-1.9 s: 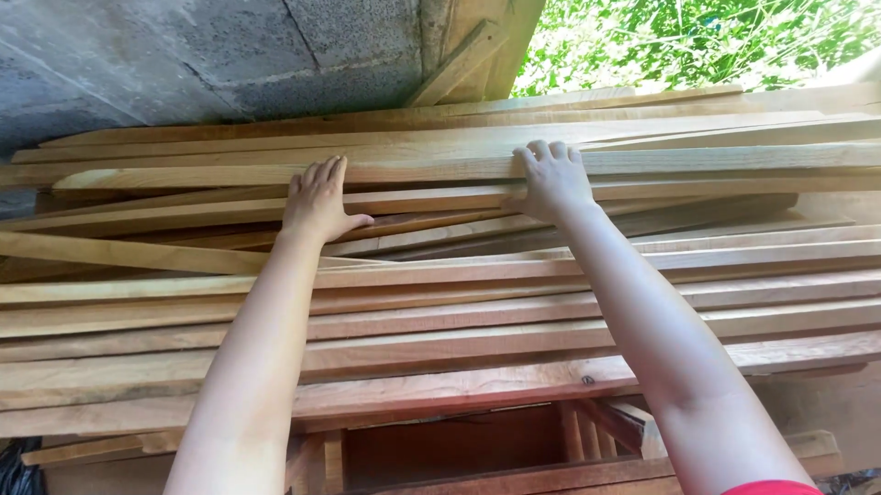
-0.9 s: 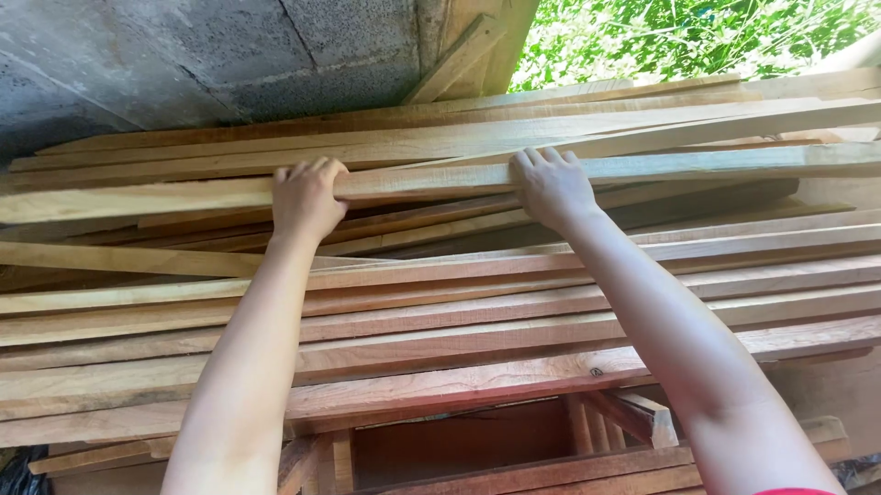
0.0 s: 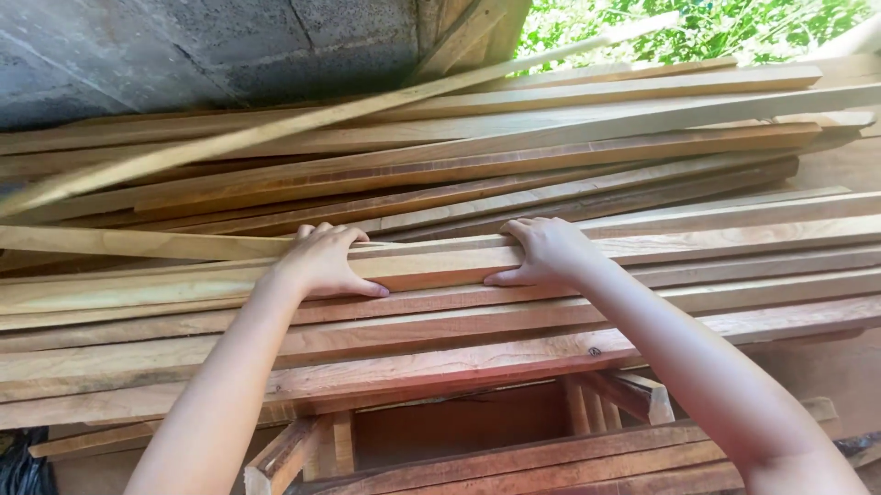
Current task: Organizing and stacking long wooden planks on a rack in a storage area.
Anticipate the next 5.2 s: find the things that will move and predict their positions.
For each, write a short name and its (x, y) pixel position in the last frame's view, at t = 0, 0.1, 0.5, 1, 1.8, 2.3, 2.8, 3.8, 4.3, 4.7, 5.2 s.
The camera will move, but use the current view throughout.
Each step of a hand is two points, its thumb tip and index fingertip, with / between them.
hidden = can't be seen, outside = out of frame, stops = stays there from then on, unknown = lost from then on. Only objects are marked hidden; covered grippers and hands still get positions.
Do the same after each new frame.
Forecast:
long pale wooden plank: (447, 267) (438, 264) (440, 260) (439, 251) (435, 256) (433, 240) (412, 129) (434, 117) (434, 117) (434, 117) (452, 127)
long pale wooden plank: (443, 246) (443, 246) (443, 246) (440, 231) (438, 236) (431, 219) (395, 106) (428, 67) stops
long yellowish wooden plank: (241, 247) (241, 247) (241, 247) (241, 247) (241, 247) (241, 247) (241, 247) (373, 247) (402, 183) (411, 145) (439, 150)
left hand: (385, 299)/(363, 239) (385, 299)/(364, 237) (386, 291)/(365, 237) (376, 274)/(367, 222) (377, 281)/(364, 213) (371, 261)/(360, 206) (342, 145)/(314, 87) (399, 262)/(365, 227) (343, 204)/(297, 171) (374, 176)/(334, 121) (356, 169)/(340, 104)
right hand: (490, 285)/(511, 234) (490, 285)/(509, 229) (494, 279)/(513, 227) (495, 271)/(504, 220) (488, 277)/(509, 239) (486, 253)/(508, 201) (454, 145)/(468, 85) (541, 266)/(579, 253) (520, 179)/(568, 159) (529, 153)/(546, 80) (535, 164)/(539, 114)

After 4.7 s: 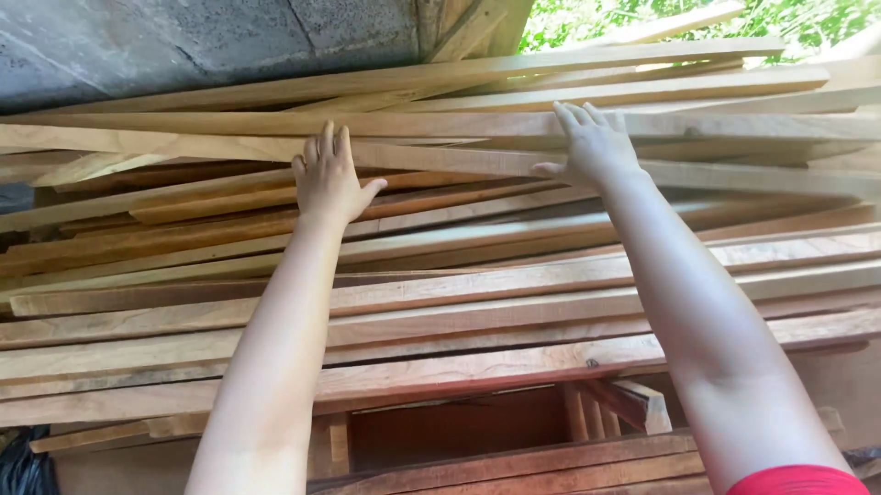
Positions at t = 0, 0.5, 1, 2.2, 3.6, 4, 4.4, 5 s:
long pale wooden plank: (447, 125) (462, 139) hidden hidden hidden hidden hidden hidden
long yellowish wooden plank: (420, 158) (448, 162) (451, 119) stops
short light orange plank: (490, 182) (490, 182) (490, 182) (485, 175) outside (465, 466) (469, 460) (473, 488)
left hand: (382, 187)/(343, 131) (364, 179)/(349, 114) (404, 223)/(385, 205) (404, 221)/(364, 170) outside/(419, 470) (424, 427)/(408, 404) outside/(472, 471) outside/(471, 476)
right hand: (539, 166)/(558, 93) (545, 177)/(550, 127) (501, 221)/(509, 196) (524, 202)/(555, 155) (491, 491)/(494, 455) (477, 424)/(483, 394) (475, 425)/(484, 395) (481, 443)/(485, 413)

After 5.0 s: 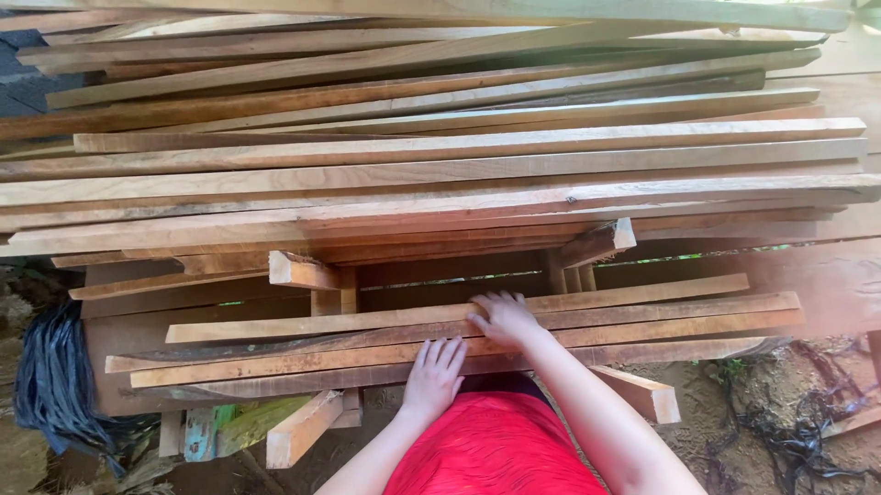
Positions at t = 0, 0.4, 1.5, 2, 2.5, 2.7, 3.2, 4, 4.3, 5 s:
left hand: (459, 380)/(460, 342) (460, 383)/(457, 333) (460, 381)/(457, 332) (463, 380)/(456, 330) (460, 380)/(450, 325) (455, 382)/(445, 321) (453, 387)/(441, 308) (455, 383)/(443, 307) (456, 384)/(444, 314) (446, 384)/(444, 339)
right hand: (470, 316)/(474, 297) (466, 317)/(477, 298) (463, 315)/(467, 295) (461, 316)/(475, 294) (461, 331)/(473, 299) (464, 380)/(469, 305) (470, 384)/(464, 305) (452, 338)/(472, 295) (457, 327)/(472, 297) (454, 317)/(463, 297)

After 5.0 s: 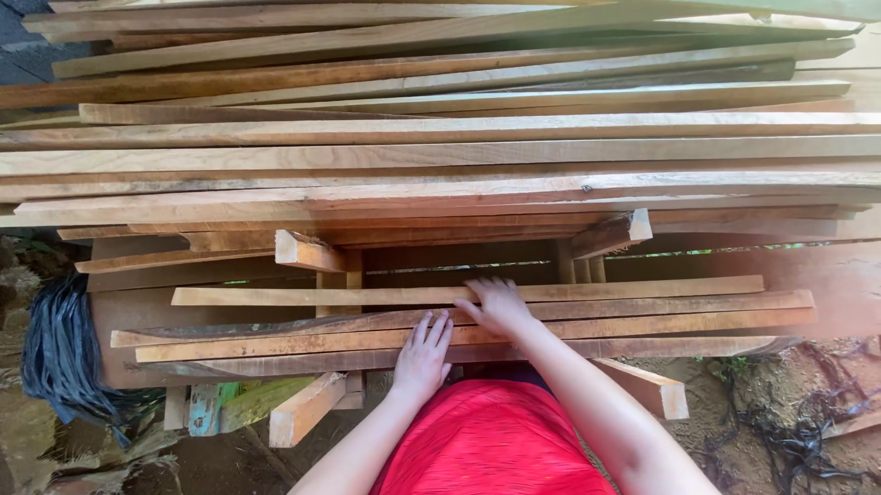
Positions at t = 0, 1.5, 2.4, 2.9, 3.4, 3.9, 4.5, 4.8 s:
short light orange plank: (468, 294) (470, 299) (466, 269) (466, 289) (463, 271) stops
wavy bark-edged plank: (461, 315) (461, 315) (459, 288) (462, 306) (458, 289) stops
speckled orange plank: (472, 334) (472, 334) (469, 305) (473, 325) (472, 332) (473, 334) (464, 311) (469, 315)
dark plank with tapered ends: (469, 353) (469, 353) (466, 349) (471, 349) (470, 351) (468, 352) (464, 325) (470, 330)
left hand: (448, 367)/(448, 322) (454, 372)/(448, 324) (449, 364)/(444, 339) (455, 360)/(434, 314) (455, 364)/(435, 323) (422, 350)/(435, 319) (427, 341)/(430, 318) (433, 345)/(433, 319)
right hand: (460, 301)/(469, 281) (466, 349)/(472, 287) (462, 318)/(476, 252) (462, 309)/(473, 279) (457, 296)/(465, 265) (478, 367)/(466, 323) (478, 296)/(492, 270) (470, 284)/(489, 256)

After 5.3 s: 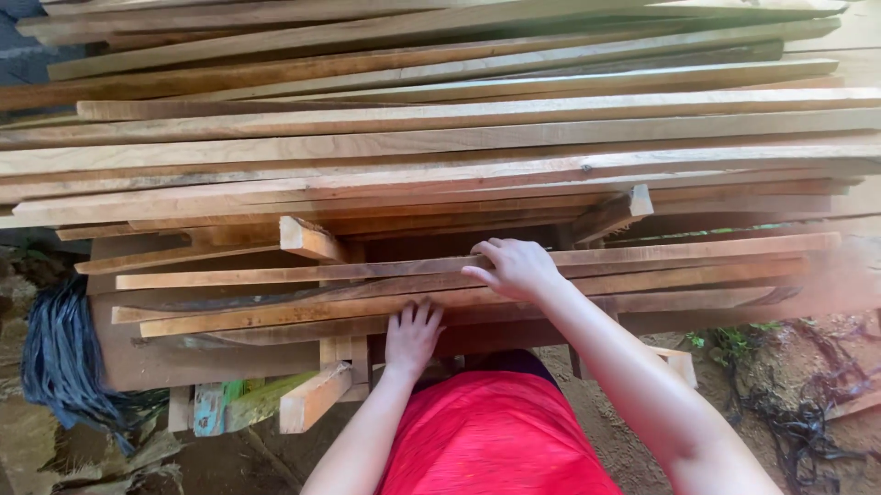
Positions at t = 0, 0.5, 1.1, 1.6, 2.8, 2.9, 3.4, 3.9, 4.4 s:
short light orange plank: (475, 263) (452, 303) (464, 338) (457, 338) (453, 339) (455, 340) (462, 339) stops
left hand: (440, 327)/(436, 302) (456, 341)/(448, 328) (441, 357)/(431, 326) (444, 346)/(425, 326) (435, 345)/(425, 329) stops
right hand: (466, 271)/(480, 252) (479, 316)/(493, 289) (469, 352)/(472, 330) (490, 345)/(503, 324) stops

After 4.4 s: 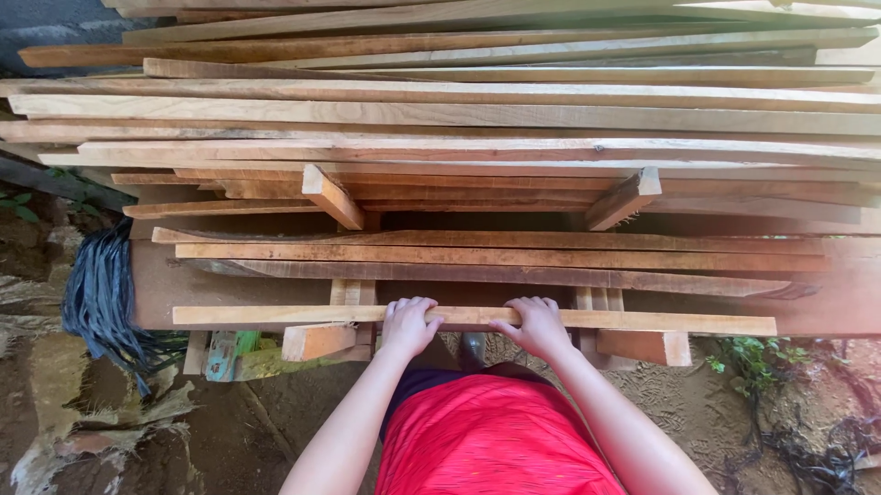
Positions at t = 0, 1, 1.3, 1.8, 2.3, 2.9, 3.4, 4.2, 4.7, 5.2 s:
dark plank with tapered ends: (489, 274) (481, 274) (482, 276) (480, 305) (479, 295) (478, 290) (480, 300) (481, 298) (458, 270) (437, 251)
left hand: (441, 319)/(432, 305) (438, 295)/(438, 264) (432, 290)/(438, 264) (444, 328)/(435, 301) (441, 335)/(440, 310) (438, 335)/(441, 314) (439, 333)/(441, 316) (441, 331)/(440, 316) (446, 328)/(442, 305) (446, 326)/(444, 306)
right hand: (494, 325)/(509, 307) (499, 289)/(514, 267) (505, 279)/(515, 269) (496, 311)/(511, 287) (490, 303)/(508, 287) (464, 299)/(478, 281) (466, 310)/(481, 292) (466, 305)/(473, 288) (467, 287)/(474, 259) (470, 270)/(477, 244)

